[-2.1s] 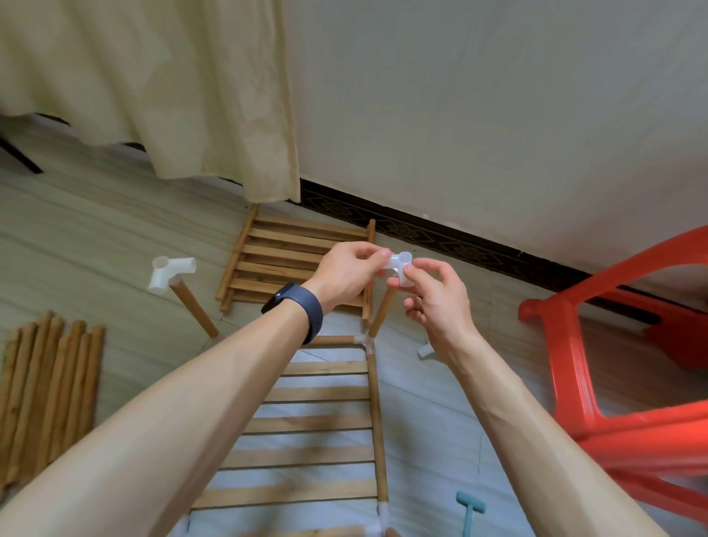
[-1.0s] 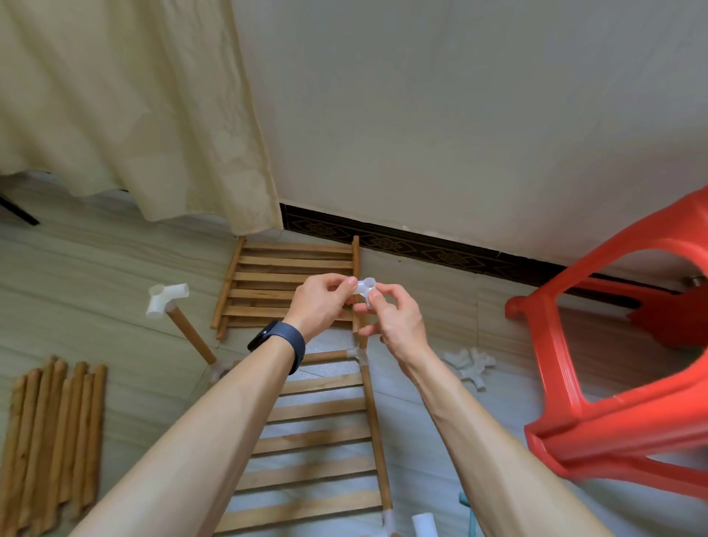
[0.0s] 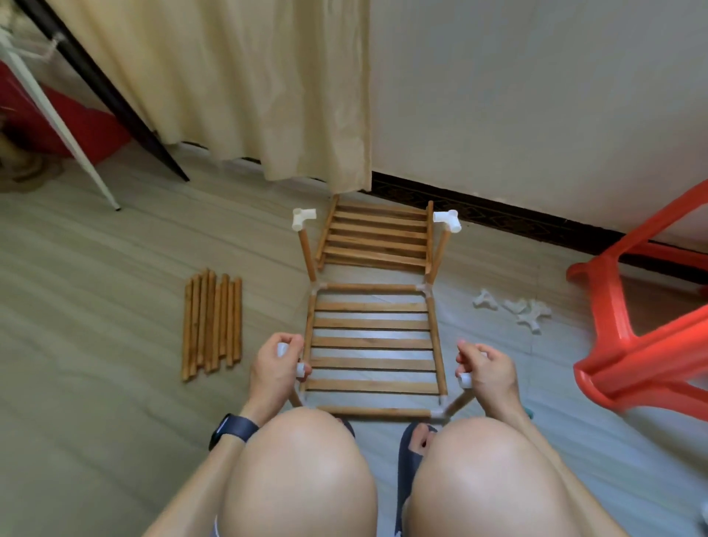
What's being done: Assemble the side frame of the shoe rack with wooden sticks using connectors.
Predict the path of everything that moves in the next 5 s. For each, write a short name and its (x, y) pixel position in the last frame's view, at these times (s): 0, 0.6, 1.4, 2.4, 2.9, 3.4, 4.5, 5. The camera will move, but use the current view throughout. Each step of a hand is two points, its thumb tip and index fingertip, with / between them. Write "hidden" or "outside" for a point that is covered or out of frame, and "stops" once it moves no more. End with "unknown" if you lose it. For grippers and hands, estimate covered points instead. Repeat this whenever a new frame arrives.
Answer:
white plastic corner connector: (290, 357) (291, 358) (280, 369) (280, 369) (280, 369) (290, 327) (296, 370) (288, 368)
white plastic corner connector: (465, 379) (466, 375) hidden hidden hidden hidden (473, 363) (473, 363)
round wooden stick: hidden hidden (186, 316) (180, 328) (333, 246) (402, 341) (408, 366) (400, 364)
left hand: (301, 338)/(304, 344) (303, 338)/(306, 343) (211, 349)/(198, 355) (190, 365)/(189, 370) (253, 293)/(260, 279) (306, 325)/(310, 312) (292, 327)/(283, 361) (284, 326)/(284, 357)
right hand: (458, 341)/(455, 364) (460, 341)/(457, 367) (335, 348)/(334, 322) (325, 350)/(340, 332) (321, 309)/(322, 253) (364, 345)/(388, 344) (367, 369)/(406, 378) (360, 364)/(397, 374)

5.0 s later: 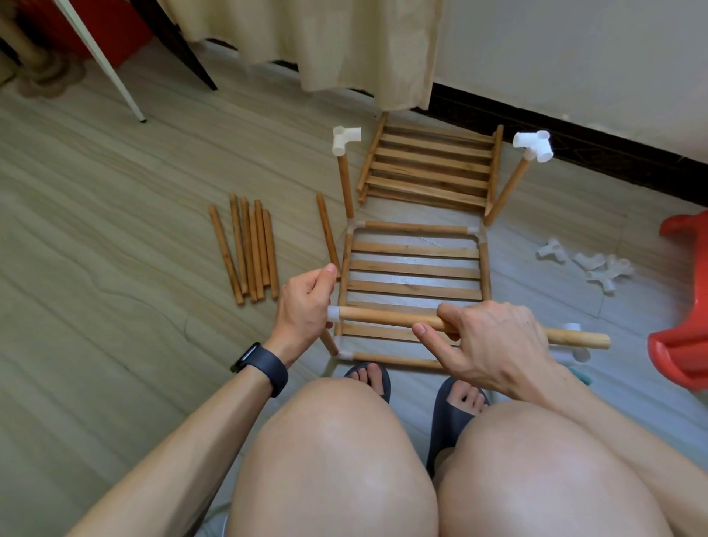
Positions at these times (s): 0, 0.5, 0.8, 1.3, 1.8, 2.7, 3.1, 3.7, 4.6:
white plastic corner connector: (332, 313) (333, 312) (335, 314) (325, 304) (315, 293) (315, 293) (315, 293) (328, 302) (322, 333)
white plastic corner connector: (576, 342) (576, 342) (576, 342) (566, 348) (557, 353) (571, 357) (569, 356) (566, 355) (547, 363)
round wooden stick: (473, 327) (472, 329) (459, 328) (431, 325) (477, 326) (494, 330) (489, 333) (466, 327) (441, 361)
left hand: (329, 265)/(329, 301) (328, 261)/(320, 300) (332, 263)/(321, 302) (378, 280)/(359, 296) (572, 330)/(551, 345) (567, 338)/(548, 358) (563, 345)/(542, 363) (348, 251)/(358, 260) (327, 279)/(343, 286)
right hand: (419, 320)/(462, 334) (418, 328)/(458, 341) (399, 326)/(435, 337) (478, 283)/(478, 293) (559, 309)/(553, 332) (572, 319)/(573, 334) (558, 315)/(557, 334) (553, 309)/(561, 331) (544, 322)/(535, 334)

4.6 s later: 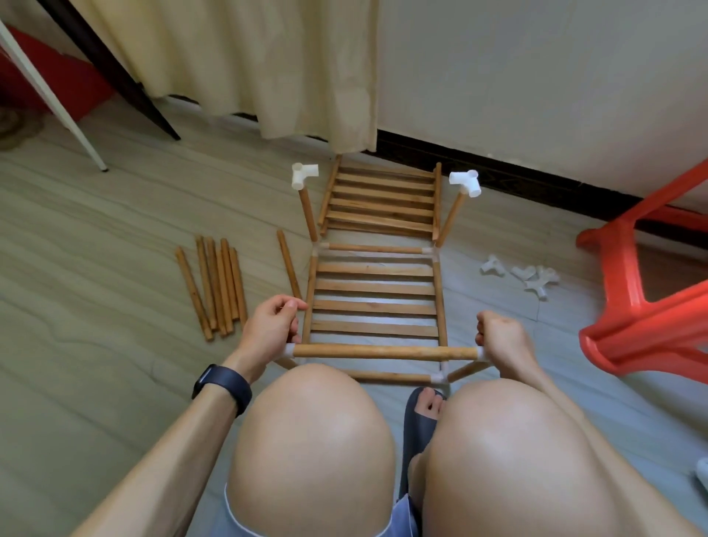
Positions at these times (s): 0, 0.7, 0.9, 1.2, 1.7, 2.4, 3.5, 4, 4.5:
white plastic corner connector: (289, 350) (279, 331) stops
round wooden stick: (386, 352) (363, 318) (363, 318) (363, 318) (363, 318) (363, 318) hidden hidden hidden
round wooden stick: (195, 293) (195, 293) (195, 293) (188, 274) (190, 280) (358, 181) (426, 170) (401, 182) (382, 175)
left hand: (291, 300)/(306, 306) (287, 275)/(288, 281) (247, 287)/(235, 283) (218, 309)/(202, 309) (204, 314)/(209, 323) (277, 205)/(287, 189) (309, 178)/(311, 176) (306, 179)/(313, 175) (299, 182)/(306, 177)
right hand: (481, 321)/(474, 332) (399, 290)/(397, 275) (358, 290)/(352, 268) (338, 308)/(331, 281) (342, 325)/(336, 292) (366, 153)/(350, 169) (449, 152)/(425, 159) (421, 166)/(400, 174) (390, 167)/(380, 185)

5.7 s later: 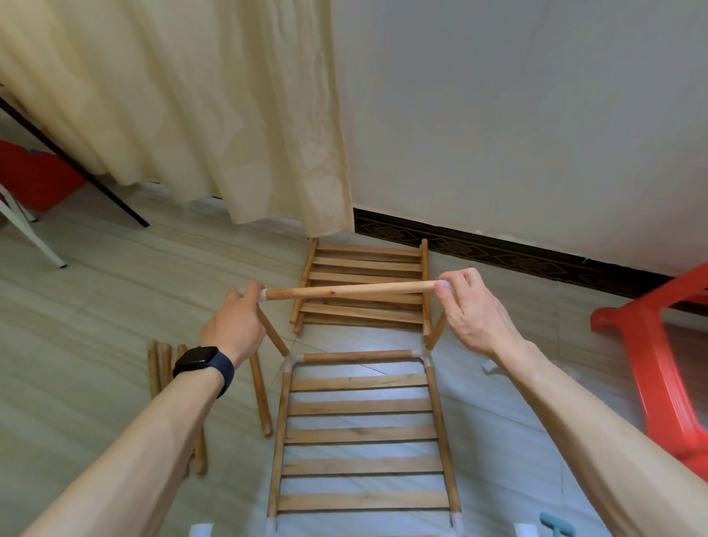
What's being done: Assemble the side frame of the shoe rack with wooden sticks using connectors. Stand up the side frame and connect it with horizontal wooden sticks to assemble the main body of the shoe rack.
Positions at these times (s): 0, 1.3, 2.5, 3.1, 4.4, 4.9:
white plastic corner connector: (441, 286) (437, 288) (427, 290) (433, 299) (441, 318) (441, 318)
white plastic corner connector: (262, 295) (268, 296) (266, 295) (266, 306) (248, 301) (248, 301)
slatted wooden shelf panel: (364, 282) (364, 282) (364, 282) (364, 282) (378, 270) (516, 154)
left hand: (253, 305)/(262, 295) (271, 283)/(276, 295) (252, 278)/(267, 291) (252, 285)/(263, 299) (408, 277)/(404, 279) (440, 278)/(427, 282)
right hand: (438, 282)/(436, 283) (442, 282)/(436, 296) (450, 273)/(430, 290) (442, 281)/(426, 301) (438, 300)/(431, 291) (570, 261)/(585, 240)

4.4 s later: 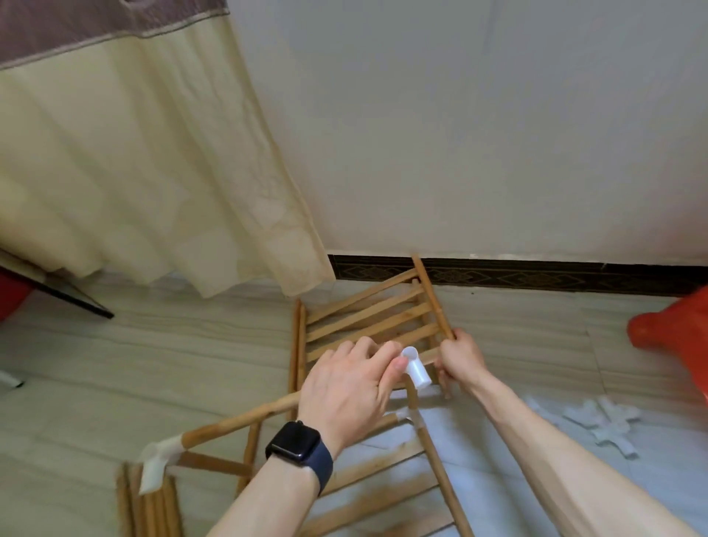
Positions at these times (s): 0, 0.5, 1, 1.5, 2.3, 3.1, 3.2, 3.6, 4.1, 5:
white plastic corner connector: (415, 365) (415, 365) (415, 365) (415, 365) (415, 365) (415, 365) (415, 365) (415, 365) (415, 365) (425, 400)
white plastic corner connector: (158, 460) (158, 460) (158, 460) (158, 460) (158, 460) (158, 460) (158, 460) (158, 460) (158, 460) (154, 496)
round wooden stick: (282, 405) (282, 405) (282, 405) (282, 405) (282, 405) (282, 405) (282, 405) (282, 405) (282, 405) (296, 427)
slatted wooden shelf panel: (368, 327) (503, 179) (407, 403) (345, 530) (353, 531) outside outside outside (344, 506) outside
wooden rack frame with slatted base and posts: (365, 504) (365, 504) (365, 504) (365, 504) (365, 504) (365, 504) (365, 504) (365, 504) (365, 504) (387, 512)
left hand: (401, 357)/(399, 351) (443, 345)/(427, 347) outside outside outside outside outside outside outside outside
right hand: (447, 352)/(436, 341) (614, 305)/(632, 279) outside outside outside outside outside outside outside outside

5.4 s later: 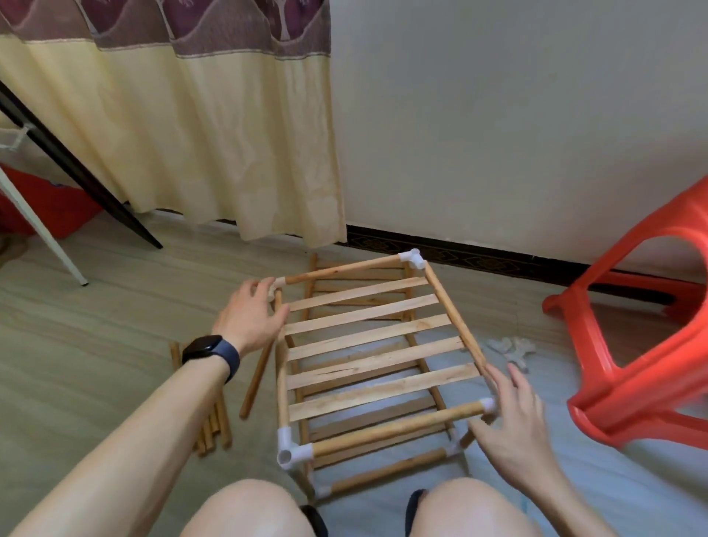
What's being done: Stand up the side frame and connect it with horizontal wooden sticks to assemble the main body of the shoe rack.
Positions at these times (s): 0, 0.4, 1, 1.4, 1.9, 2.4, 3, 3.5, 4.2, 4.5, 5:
white plastic corner connector: (413, 258) (414, 256) (313, 264) (303, 269) (258, 292) (253, 307) (244, 376) (236, 433) (253, 443) (252, 437) (253, 455)
white plastic corner connector: (290, 450) (304, 462) (415, 472) (418, 459) (447, 403) (473, 351) (470, 337) (427, 282) (410, 270) (402, 268) (409, 267)
white plastic corner connector: (489, 403) (500, 387) (456, 297) (439, 289) (390, 255) (379, 250) (350, 251) (284, 272) (270, 276) stops
white plastic corner connector: (277, 285) hidden hidden hidden (292, 460) (323, 470) (354, 486) (448, 448) (454, 427) (456, 417) (457, 439)
round wooden stick: (398, 427) (400, 435) (444, 382) (434, 368) (432, 314) (426, 299) (410, 290) (356, 275) (341, 270) stops
round wooden stick: (343, 269) (348, 269) (278, 316) (270, 324) (267, 363) (278, 381) (290, 414) (338, 442) (358, 435) (360, 427) (359, 447)
slatted wooden shelf panel: (371, 338) (371, 341) (353, 351) (343, 351) (350, 344) (358, 346) (351, 350) (342, 347) (346, 338) (341, 330) (347, 333)
wooden rack frame with slatted base and posts: (368, 399) (376, 392) (352, 410) (351, 414) (355, 399) (362, 399) (344, 402) (349, 393) (347, 399) stops
left hand: (290, 303)/(274, 276) (299, 327)/(293, 276) (268, 377)/(242, 349) (251, 370)/(234, 385) (290, 401)/(289, 428) (317, 428)/(314, 451) (253, 318)/(243, 314) (253, 360)/(257, 373) (254, 382)/(264, 406) (253, 390)/(257, 393) (239, 386)/(256, 392)
right hand: (466, 415)/(479, 362) (473, 393)/(502, 362) (423, 346)/(455, 324) (426, 373)/(432, 381) (426, 344)/(466, 321) (456, 361)/(470, 344) (407, 384)/(467, 356) (416, 331)/(441, 294) (441, 379)/(437, 406) (431, 394)/(430, 393) (460, 379)/(445, 384)

